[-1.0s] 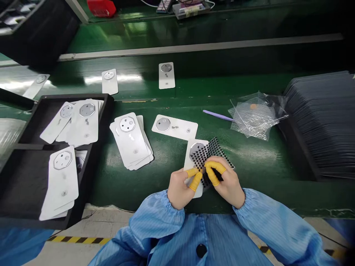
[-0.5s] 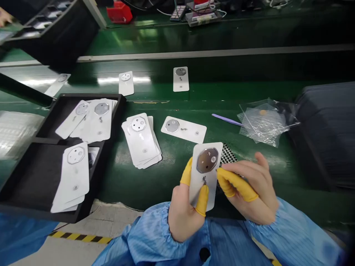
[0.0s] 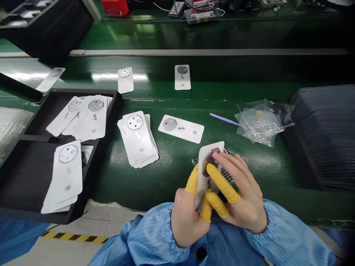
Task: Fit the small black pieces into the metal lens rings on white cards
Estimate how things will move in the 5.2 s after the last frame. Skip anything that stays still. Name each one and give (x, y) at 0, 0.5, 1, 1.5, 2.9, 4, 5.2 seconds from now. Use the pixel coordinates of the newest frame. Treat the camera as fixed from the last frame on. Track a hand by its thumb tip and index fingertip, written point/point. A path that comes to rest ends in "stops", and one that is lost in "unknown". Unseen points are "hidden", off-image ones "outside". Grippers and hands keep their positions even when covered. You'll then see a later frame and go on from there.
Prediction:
white card with metal lens ring: (207, 175) (212, 174) (214, 172) (208, 168) (136, 140) stops
white card with metal lens ring: (183, 77) (183, 77) (183, 77) (183, 77) (183, 77) (183, 77) (224, 68)
left hand: (211, 194)/(208, 162) (214, 196)/(214, 165) (214, 196)/(219, 169) (215, 194)/(212, 163) (213, 175)/(210, 172) (206, 167)/(198, 163) (230, 60)/(223, 61)
right hand: (213, 190)/(209, 172) (215, 189)/(214, 169) (214, 191)/(224, 167) (210, 190)/(212, 163) (221, 180)/(218, 171) (219, 171)/(215, 170) (228, 165)/(223, 162)

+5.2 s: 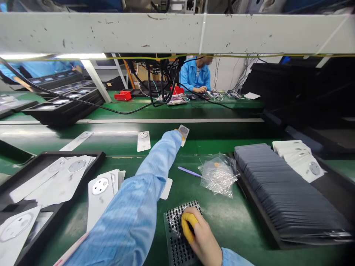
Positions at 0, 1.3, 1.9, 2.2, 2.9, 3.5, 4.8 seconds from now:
sheet of small black pieces: (184, 232) (182, 217) (182, 217) (186, 228) (181, 224) (181, 225) (176, 219)
white card with metal lens ring: (183, 135) (171, 238) (165, 235) (128, 215) (167, 241) (135, 227) (155, 236)
left hand: (188, 130)/(185, 129) outside/(171, 238) (168, 258)/(165, 219) (134, 231)/(130, 206) (171, 241)/(178, 242) (140, 233)/(140, 213) (162, 250)/(157, 214)
right hand: (186, 223)/(181, 220) (173, 255)/(168, 235) (171, 245)/(168, 219) (180, 247)/(175, 227) (179, 245)/(172, 235) (178, 233)/(173, 225) (159, 245)/(157, 215)

